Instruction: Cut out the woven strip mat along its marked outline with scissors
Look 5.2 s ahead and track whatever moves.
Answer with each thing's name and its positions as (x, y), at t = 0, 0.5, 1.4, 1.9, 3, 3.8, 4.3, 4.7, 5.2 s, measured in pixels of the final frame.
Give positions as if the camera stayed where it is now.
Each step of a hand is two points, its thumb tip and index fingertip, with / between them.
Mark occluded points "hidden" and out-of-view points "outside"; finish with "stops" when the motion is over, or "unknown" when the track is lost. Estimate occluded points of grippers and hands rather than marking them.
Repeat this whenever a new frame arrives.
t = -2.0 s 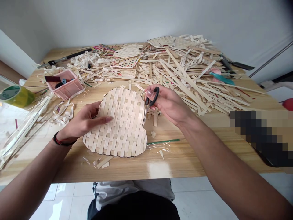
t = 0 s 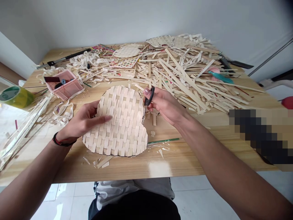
black-handled scissors: (147, 103) (148, 102) (148, 103) (147, 103) (148, 102) (148, 102) (155, 95) (163, 83) (164, 80)
right hand: (141, 88)/(146, 99) (139, 92)/(146, 93) (139, 89)/(146, 96) (140, 86)/(146, 100) (139, 88)/(146, 94) (139, 88)/(146, 93) (154, 75)/(155, 89) (162, 75)/(172, 67) (181, 60)/(166, 71)

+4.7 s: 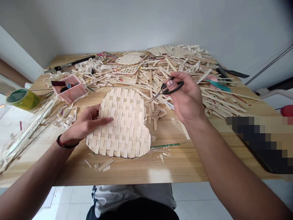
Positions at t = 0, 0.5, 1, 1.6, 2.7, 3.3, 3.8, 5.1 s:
woven strip mat with black outline: (119, 123) (119, 122) (122, 135) (117, 124) (119, 133) stops
black-handled scissors: (164, 90) (165, 87) (161, 97) (161, 96) (132, 109) (131, 115) (147, 103) (150, 106)
left hand: (114, 120)/(113, 116) (114, 120)/(112, 119) (107, 128)/(107, 127) (111, 116)/(111, 112) (122, 121)/(117, 129) (123, 123)/(120, 129) (123, 124)/(120, 130) (114, 132)/(108, 112)
right hand: (163, 83)/(172, 76) (180, 71)/(167, 79) (162, 81)/(165, 89) (165, 79)/(164, 89) (137, 105)/(139, 101) (141, 119)/(135, 88) (160, 102)/(149, 78) (145, 94)/(147, 102)

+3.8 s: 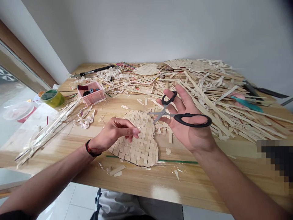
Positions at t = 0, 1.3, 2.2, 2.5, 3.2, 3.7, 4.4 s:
woven strip mat with black outline: (136, 139) (133, 138) (134, 136) (136, 139) (136, 136) (135, 135) (136, 133)
black-handled scissors: (169, 114) (167, 117) (172, 113) (173, 113) (169, 117) (166, 118) (167, 120)
left hand: (141, 131)/(136, 136) (126, 137)/(122, 117) (127, 121)/(123, 105) (132, 122)/(127, 111) (133, 123)/(128, 112) (132, 121)/(127, 110) (132, 120)/(126, 110)
right hand: (187, 115)/(173, 90) (163, 104)/(164, 112) (174, 96)/(167, 107) (175, 98)/(167, 108) (168, 103)/(162, 112) (163, 105)/(163, 113) (165, 104)/(165, 111)

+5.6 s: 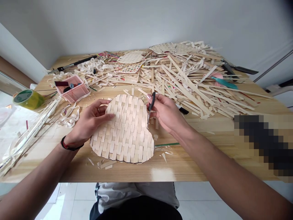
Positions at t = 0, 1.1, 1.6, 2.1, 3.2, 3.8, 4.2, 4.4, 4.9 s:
woven strip mat with black outline: (124, 130) (123, 125) (121, 124) (118, 124) (121, 134) (122, 139) (121, 136) stops
black-handled scissors: (150, 109) (156, 100) (157, 103) (161, 94) (151, 108) (152, 110) (151, 109) (152, 109) (153, 108)
left hand: (117, 116)/(111, 105) (115, 113)/(108, 103) (112, 111)/(108, 104) (108, 106)/(104, 108) (114, 111)/(106, 120) stops
right hand: (143, 93)/(150, 102) (155, 83)/(153, 96) (152, 92)/(154, 89) (160, 84)/(163, 86) (149, 90)/(146, 102) (144, 92)/(149, 105) (145, 90)/(147, 106) (145, 90)/(151, 104) (148, 87)/(152, 102)

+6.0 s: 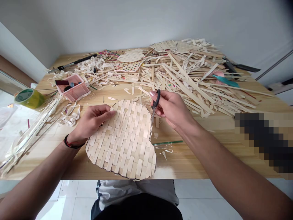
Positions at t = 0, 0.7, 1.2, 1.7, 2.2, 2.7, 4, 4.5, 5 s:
woven strip mat with black outline: (124, 139) (120, 130) (122, 111) (119, 96) (121, 92) (136, 108) (125, 97) (104, 77) (102, 75)
black-handled scissors: (155, 106) (164, 96) (159, 91) (165, 87) (155, 90) (168, 90) (163, 83) (154, 89) (142, 106)
left hand: (116, 112)/(108, 121) (112, 107)/(105, 115) (101, 102)/(102, 100) (99, 106)/(100, 96) (101, 105)/(100, 95) (102, 100)/(105, 102) (101, 102)/(101, 106) (97, 98)/(95, 101) (98, 98)/(96, 102)
right hand: (145, 88)/(153, 102) (157, 87)/(162, 86) (156, 87)/(160, 86) (160, 84)/(165, 83) (154, 92)/(149, 89) (154, 95)/(152, 96) (168, 78)/(167, 78) (155, 93)/(158, 85) (144, 108)/(144, 105)

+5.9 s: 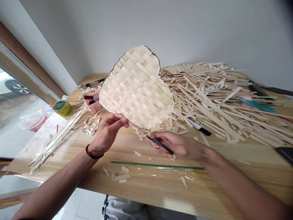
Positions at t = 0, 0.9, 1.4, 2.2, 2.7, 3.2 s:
woven strip mat with black outline: (136, 89) (134, 101) (125, 107) (136, 99) stops
black-handled scissors: (152, 139) (150, 139) (154, 137) (157, 142) (158, 142) (155, 143)
left hand: (129, 119)/(126, 120) (131, 123)/(128, 126) (126, 126)/(127, 114) (120, 115)/(116, 100) (121, 116)/(117, 104) (122, 117)/(116, 100)
right hand: (156, 145)/(156, 149) (151, 142)/(155, 149) (150, 139)/(158, 147) (155, 146)/(158, 151) (160, 147)/(162, 153) (154, 145)/(159, 152)

